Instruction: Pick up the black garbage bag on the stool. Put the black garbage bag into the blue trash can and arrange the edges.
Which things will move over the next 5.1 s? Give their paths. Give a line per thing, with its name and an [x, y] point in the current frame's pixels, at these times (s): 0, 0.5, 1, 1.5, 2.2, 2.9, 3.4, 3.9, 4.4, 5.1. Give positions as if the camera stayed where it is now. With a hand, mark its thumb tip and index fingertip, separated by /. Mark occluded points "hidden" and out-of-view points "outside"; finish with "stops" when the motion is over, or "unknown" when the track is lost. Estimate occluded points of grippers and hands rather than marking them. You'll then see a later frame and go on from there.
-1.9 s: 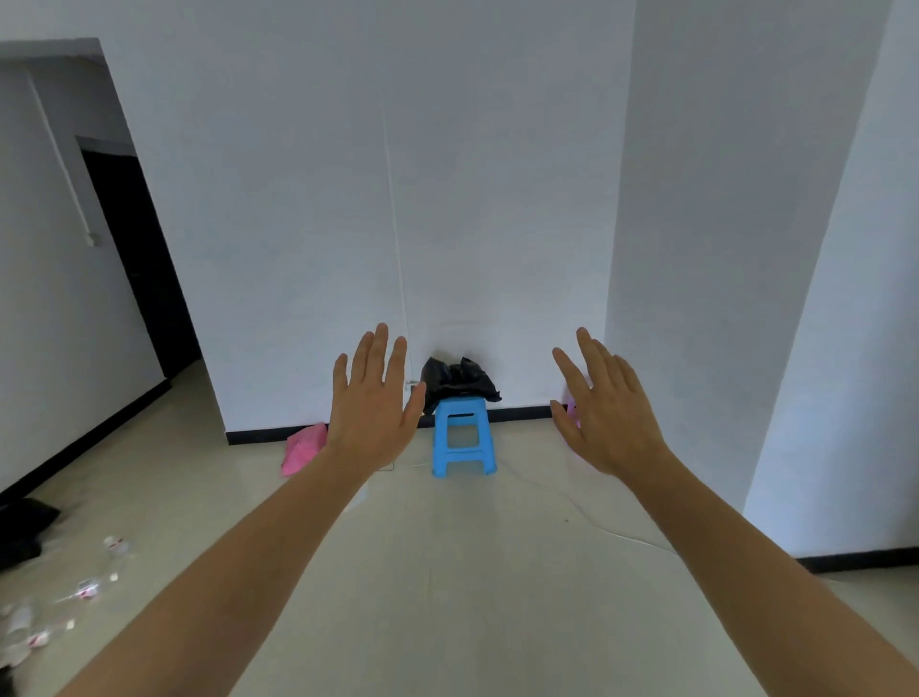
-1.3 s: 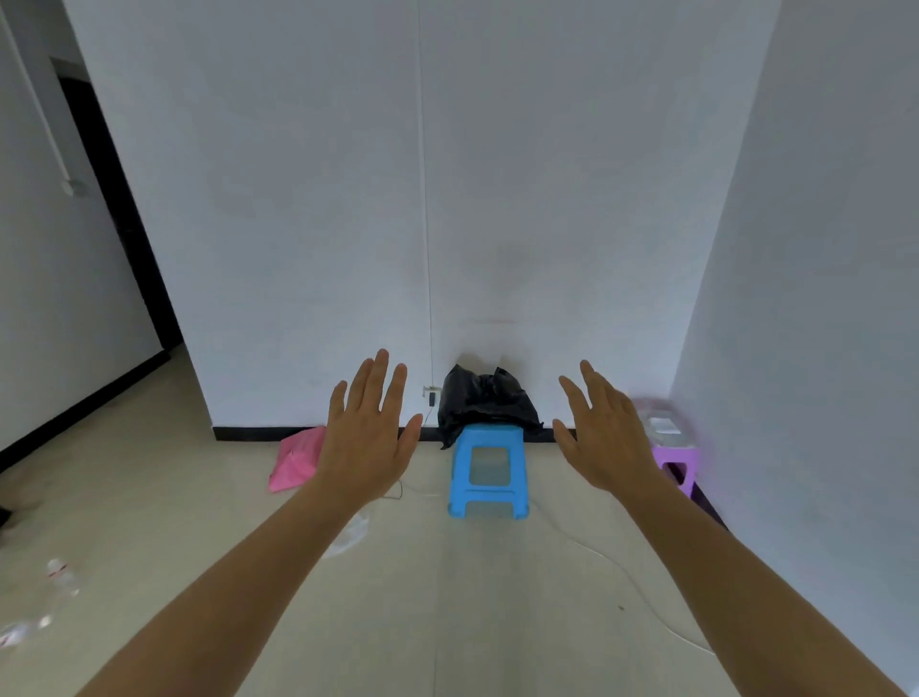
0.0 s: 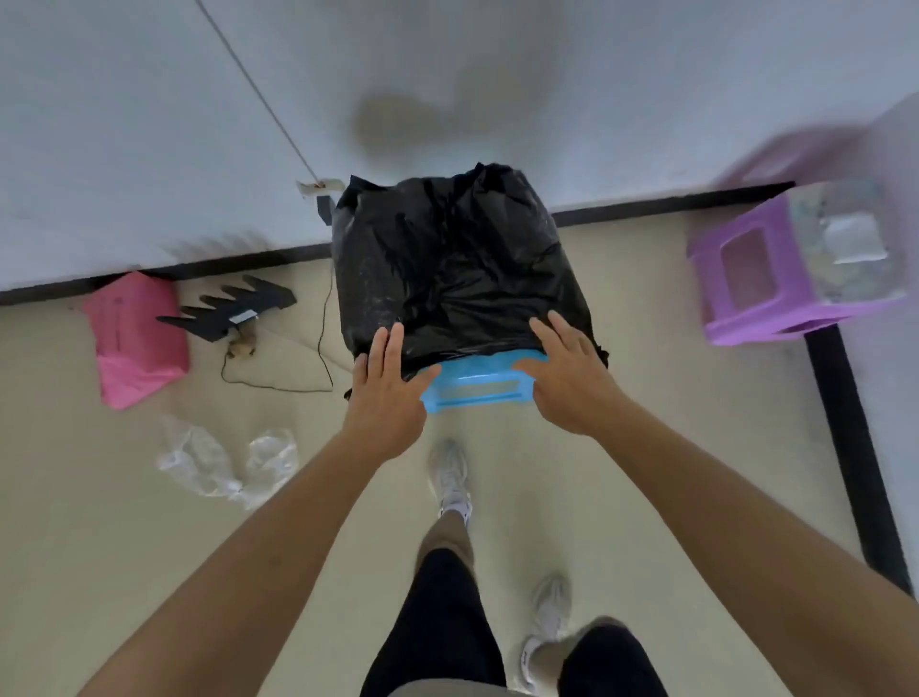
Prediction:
black garbage bag: [459, 266] [461, 239] outside hidden hidden hidden hidden hidden hidden outside
left hand: [416, 398]/[434, 362] [407, 310]/[398, 275] outside unknown
right hand: [540, 380]/[517, 360] [553, 306]/[530, 292] outside unknown

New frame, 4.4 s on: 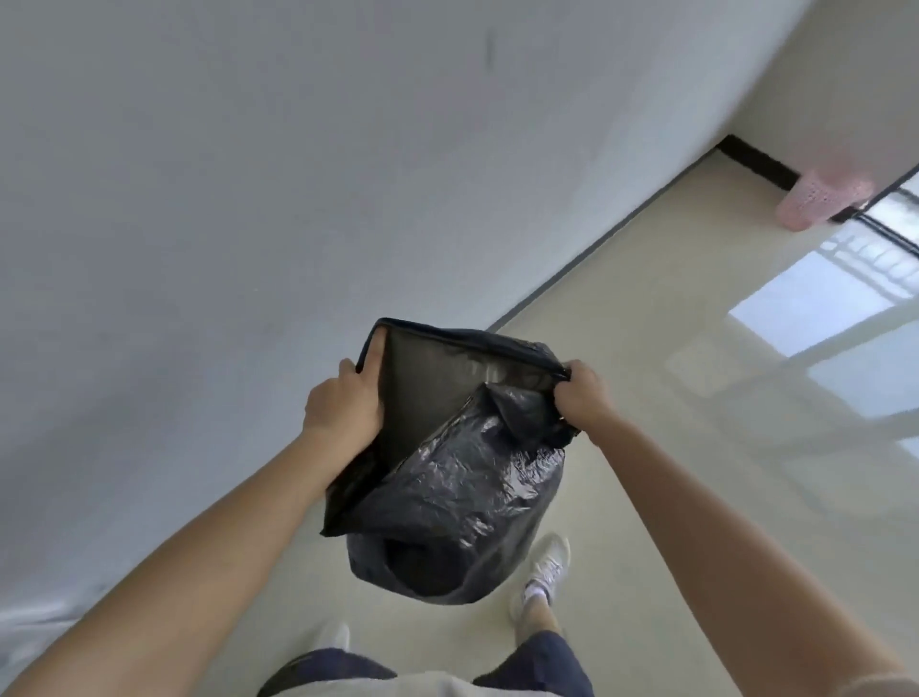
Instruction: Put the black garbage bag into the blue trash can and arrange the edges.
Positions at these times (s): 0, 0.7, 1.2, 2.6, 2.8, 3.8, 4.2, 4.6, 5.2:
black garbage bag: [448, 460] [465, 384] [450, 410] [439, 427] [439, 428] [451, 414] [455, 421] [456, 419] [462, 432]
left hand: [374, 393]/[371, 326] [421, 387]/[398, 363] [420, 402]/[393, 388] [405, 424]/[388, 403] [407, 425]/[401, 415] [426, 410]/[399, 404] [485, 442]/[490, 433] [487, 447]/[492, 441] [479, 456]/[477, 449]
right hand: [568, 391]/[557, 378] [511, 354]/[498, 339] [486, 382]/[474, 360] [469, 392]/[454, 381] [462, 394]/[458, 380] [495, 386]/[490, 389] [490, 387]/[489, 389] [496, 397]/[494, 391] [504, 395]/[503, 396]

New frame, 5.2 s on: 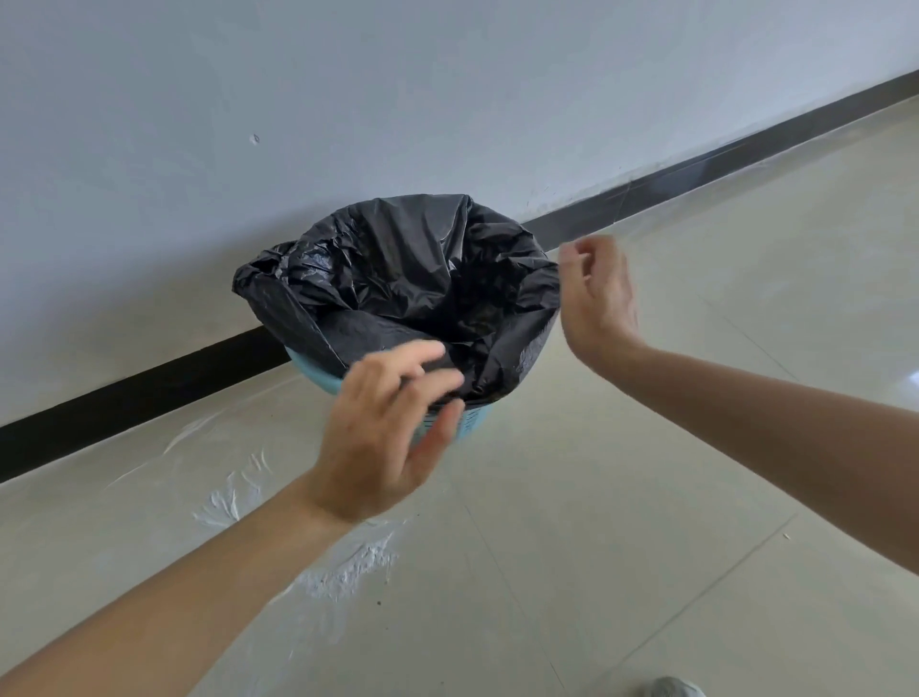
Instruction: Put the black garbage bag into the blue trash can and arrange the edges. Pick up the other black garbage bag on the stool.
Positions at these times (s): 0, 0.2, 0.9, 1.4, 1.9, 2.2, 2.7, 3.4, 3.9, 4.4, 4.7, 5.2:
black garbage bag: [409, 295] [404, 296] [422, 307] [418, 310] [409, 315] [414, 314] [407, 297] stops
left hand: [455, 394]/[451, 364] [344, 294]/[296, 273] [310, 376]/[314, 366] [398, 373]/[375, 370] [354, 289]/[355, 293] [342, 295]/[324, 265] [278, 270]/[245, 212] unknown
right hand: [572, 244]/[569, 254] [427, 382]/[442, 348] [494, 424]/[492, 447] [515, 292]/[528, 256] [459, 274]/[435, 242] [407, 324]/[395, 279] [432, 236]/[460, 163] unknown

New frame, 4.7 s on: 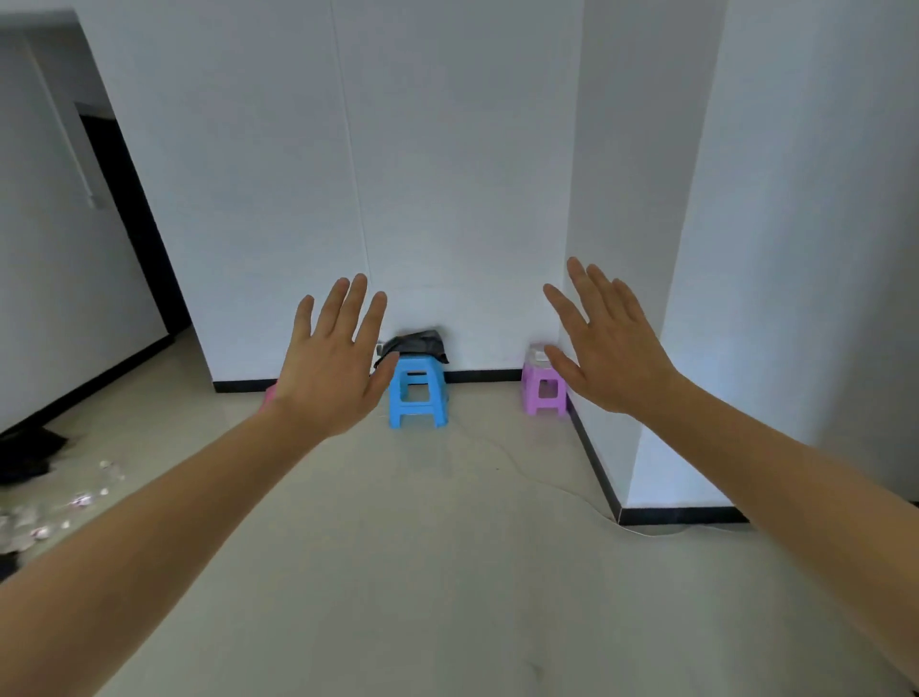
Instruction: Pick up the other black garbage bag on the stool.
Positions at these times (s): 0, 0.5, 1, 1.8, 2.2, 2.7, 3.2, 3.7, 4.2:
black garbage bag: [414, 346] [414, 346] [414, 346] [414, 346] [414, 346] [413, 347] [413, 340] [438, 318] [452, 336]
left hand: [393, 349]/[372, 296] [363, 265]/[350, 239] [393, 243]/[386, 227] [383, 263]/[379, 257] [396, 323]/[397, 322] [402, 355]/[402, 353] [404, 344]/[404, 344] [444, 284]/[445, 287] [482, 310]/[484, 312]
right hand: [550, 347]/[557, 287] [431, 264]/[429, 236] [436, 247]/[438, 230] [412, 270]/[414, 264] [417, 323]/[420, 319] [426, 351]/[424, 351] [429, 336]/[428, 337] [448, 303]/[455, 300] [444, 348]/[445, 342]

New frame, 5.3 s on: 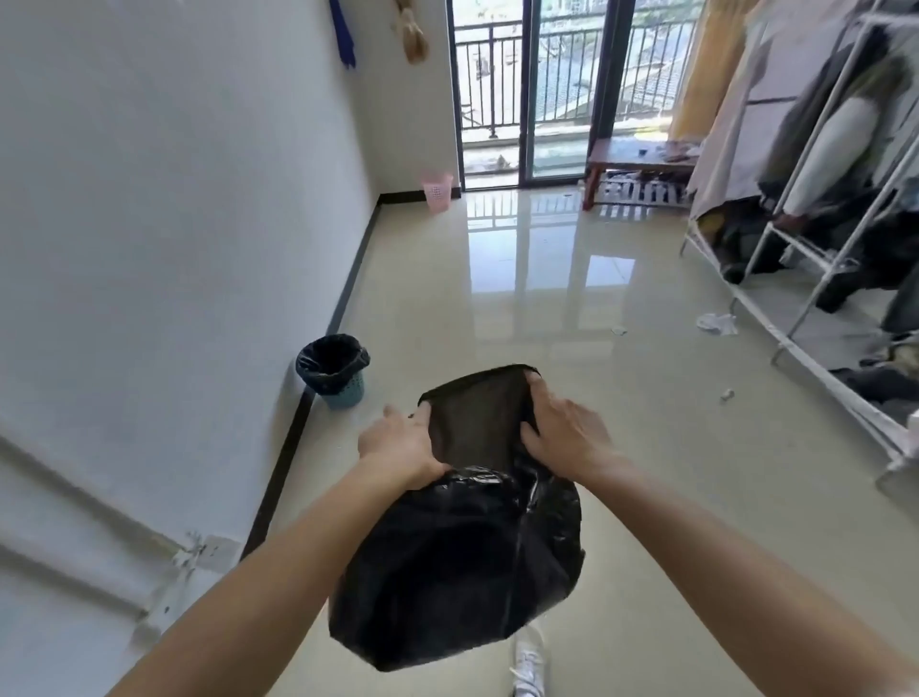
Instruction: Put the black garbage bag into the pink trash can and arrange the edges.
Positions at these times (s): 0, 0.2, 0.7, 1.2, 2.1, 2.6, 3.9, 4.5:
black garbage bag: [459, 525] [489, 387] [421, 255] [434, 188] [428, 116] [429, 104] [434, 153] [434, 183]
left hand: [453, 462]/[423, 406] [417, 353]/[431, 303] [396, 207]/[387, 218] [413, 160]/[424, 154] [410, 95]/[408, 99] [408, 96]/[411, 90] [423, 150]/[421, 143] [422, 179]/[423, 174]
right hand: [530, 419]/[531, 368] [525, 307]/[514, 271] [434, 210]/[432, 191] [474, 159]/[466, 147] [446, 98]/[450, 89] [454, 91]/[448, 83] [443, 142]/[442, 132] [443, 183]/[439, 173]

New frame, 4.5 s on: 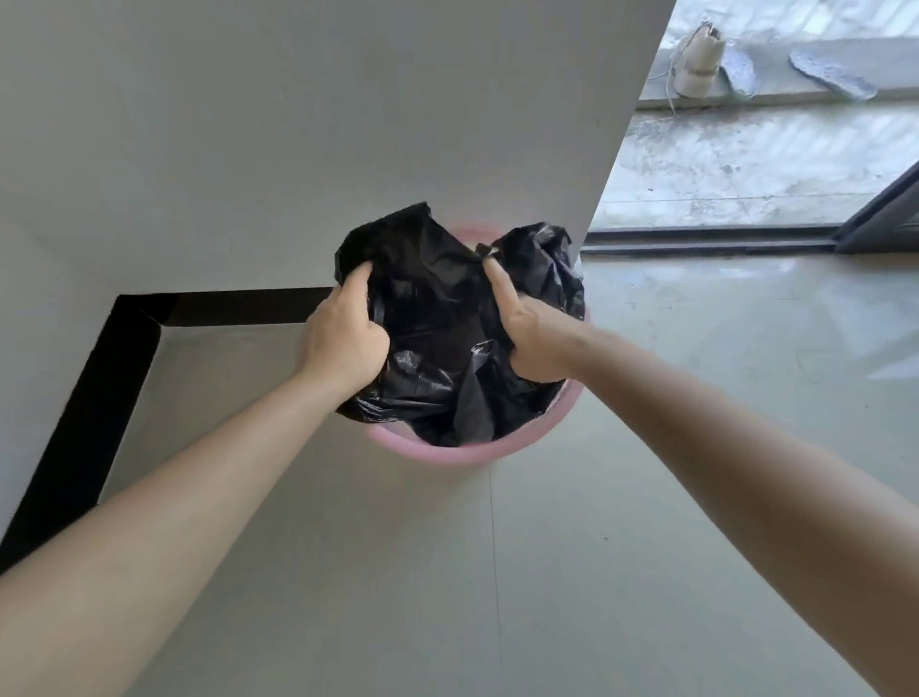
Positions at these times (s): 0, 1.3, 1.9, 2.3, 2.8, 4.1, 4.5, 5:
black garbage bag: [452, 331] [501, 365] [507, 350] [496, 329] [474, 302] [436, 311] [445, 317] [460, 310]
left hand: [357, 324]/[365, 258] [411, 314]/[381, 277] [436, 310]/[415, 323] [404, 302]/[394, 320] [383, 351]/[363, 360] [374, 421]/[372, 416] [363, 429]/[353, 432] [298, 409]/[318, 407]
right hand: [524, 347]/[487, 255] [590, 300]/[600, 281] [604, 290]/[619, 306] [578, 306]/[583, 289] [594, 322]/[606, 331] [560, 297]/[540, 359] [598, 346]/[601, 368] [613, 368]/[634, 345]

